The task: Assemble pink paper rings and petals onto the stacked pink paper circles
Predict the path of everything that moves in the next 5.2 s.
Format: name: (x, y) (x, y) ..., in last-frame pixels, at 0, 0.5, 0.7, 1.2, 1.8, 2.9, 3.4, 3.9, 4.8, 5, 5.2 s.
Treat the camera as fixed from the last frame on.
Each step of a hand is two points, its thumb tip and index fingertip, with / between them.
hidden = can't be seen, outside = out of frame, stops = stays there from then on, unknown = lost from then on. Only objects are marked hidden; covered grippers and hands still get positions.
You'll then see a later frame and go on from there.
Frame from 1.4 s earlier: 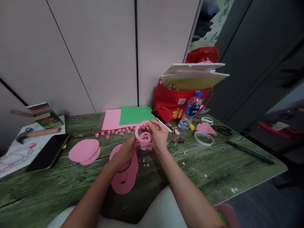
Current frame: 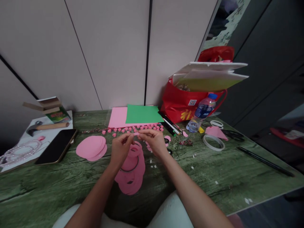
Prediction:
left hand: (134, 135)/(136, 140) (127, 132)/(124, 129) (130, 132)/(134, 136) (134, 136)/(135, 136) (134, 136)/(136, 138) (135, 136)/(137, 138) (134, 135)/(136, 138) (133, 135)/(135, 138) (134, 136)/(135, 138) (136, 136)/(137, 138) (137, 137)/(139, 137)

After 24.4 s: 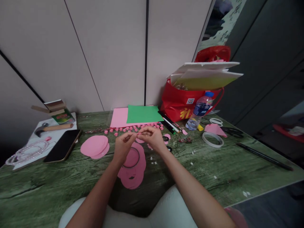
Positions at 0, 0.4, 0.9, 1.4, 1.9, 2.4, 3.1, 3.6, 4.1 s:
pink paper spiral strip: (140, 138) (139, 139) (139, 137) (136, 135) (137, 132) (137, 135) (133, 135) (135, 137) (136, 136)
left hand: (137, 135)/(139, 136) (139, 136)/(140, 138) (139, 137)/(139, 137) (132, 132)/(132, 132) (138, 136)/(136, 134) (142, 139)/(139, 138) (133, 133)/(133, 134) stops
right hand: (137, 137)/(140, 133) (136, 139)/(140, 135) (136, 138)/(139, 136) (136, 137)/(139, 133) (140, 132)/(144, 128) (138, 134)/(140, 129) (135, 139)/(133, 138) (135, 139)/(135, 142) (136, 137)/(138, 139)

